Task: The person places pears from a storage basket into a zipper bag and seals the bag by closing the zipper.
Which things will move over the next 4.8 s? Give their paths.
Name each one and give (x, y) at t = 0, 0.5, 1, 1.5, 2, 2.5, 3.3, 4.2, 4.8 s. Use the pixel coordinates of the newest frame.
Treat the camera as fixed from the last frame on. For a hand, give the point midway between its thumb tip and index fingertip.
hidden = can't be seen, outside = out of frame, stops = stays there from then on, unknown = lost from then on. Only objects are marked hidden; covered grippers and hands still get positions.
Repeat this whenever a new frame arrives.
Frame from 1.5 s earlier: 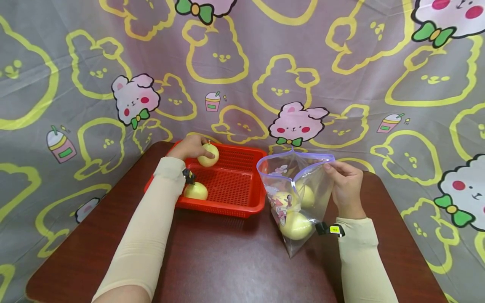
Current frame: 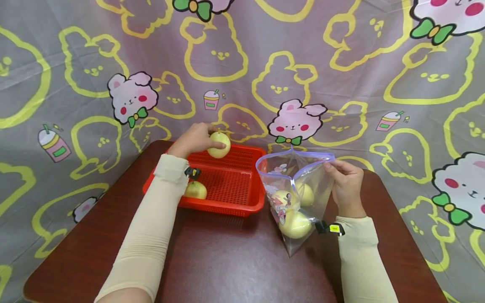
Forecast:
yellow pear: (218, 145) (226, 141) (237, 138) (250, 141) (260, 145) (267, 150) (277, 157) (286, 167) (287, 173)
left hand: (223, 139) (230, 136) (241, 134) (253, 135) (264, 143) (271, 149) (282, 155) (290, 166) (290, 173)

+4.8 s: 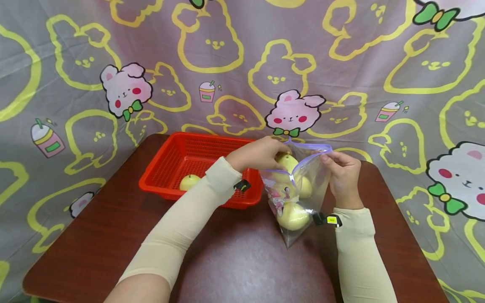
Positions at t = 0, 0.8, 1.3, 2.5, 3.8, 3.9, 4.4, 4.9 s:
yellow pear: (285, 167) (285, 182) (286, 193) (286, 197) stops
left hand: (288, 166) (291, 180) (291, 186) (292, 183) (274, 164) (270, 162) (249, 156) (234, 155)

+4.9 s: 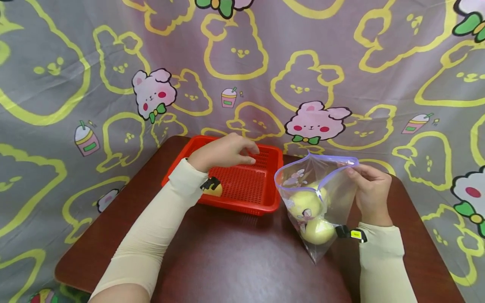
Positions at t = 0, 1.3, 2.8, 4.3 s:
yellow pear: (211, 189) (211, 189) (210, 188) (223, 183)
left hand: (256, 161) (224, 169) (215, 185) (230, 183)

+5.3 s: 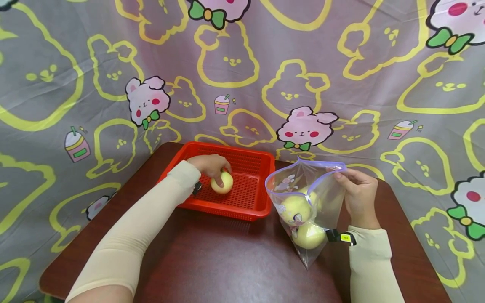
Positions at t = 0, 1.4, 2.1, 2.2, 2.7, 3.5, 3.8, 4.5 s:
yellow pear: (221, 182) (230, 173) (240, 164) (241, 163) (251, 161) (269, 161) (277, 163) (291, 167)
left hand: (227, 180) (235, 171) (244, 162) (246, 162) (256, 160) (274, 162) (280, 163) (294, 168)

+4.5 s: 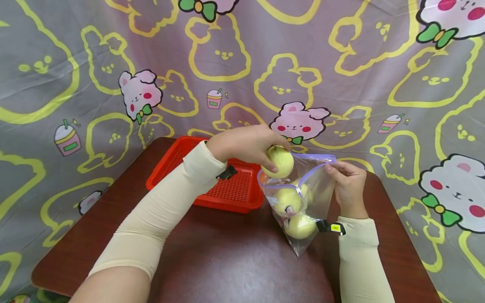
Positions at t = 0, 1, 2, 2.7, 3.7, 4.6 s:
yellow pear: (278, 162) (289, 171) (292, 174) (292, 178) (291, 181) (273, 183)
left hand: (283, 164) (293, 173) (296, 176) (297, 181) (294, 182) (287, 167)

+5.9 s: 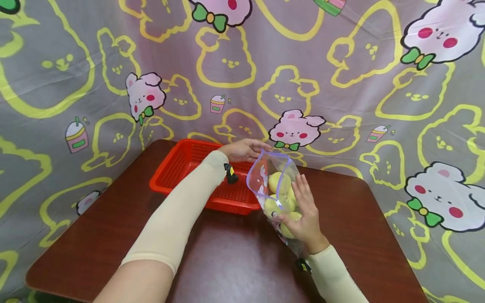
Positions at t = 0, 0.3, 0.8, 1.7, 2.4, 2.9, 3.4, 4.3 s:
clear zipper bag with purple seal: (280, 197) (278, 195) (278, 194) (293, 192) (309, 191) (314, 189) stops
left hand: (265, 153) (266, 154) (267, 150) (273, 145) (272, 145) (277, 151) (276, 156) (279, 158)
right hand: (285, 200) (279, 201) (280, 199) (311, 185) (351, 174) (368, 181) (370, 172) (364, 174)

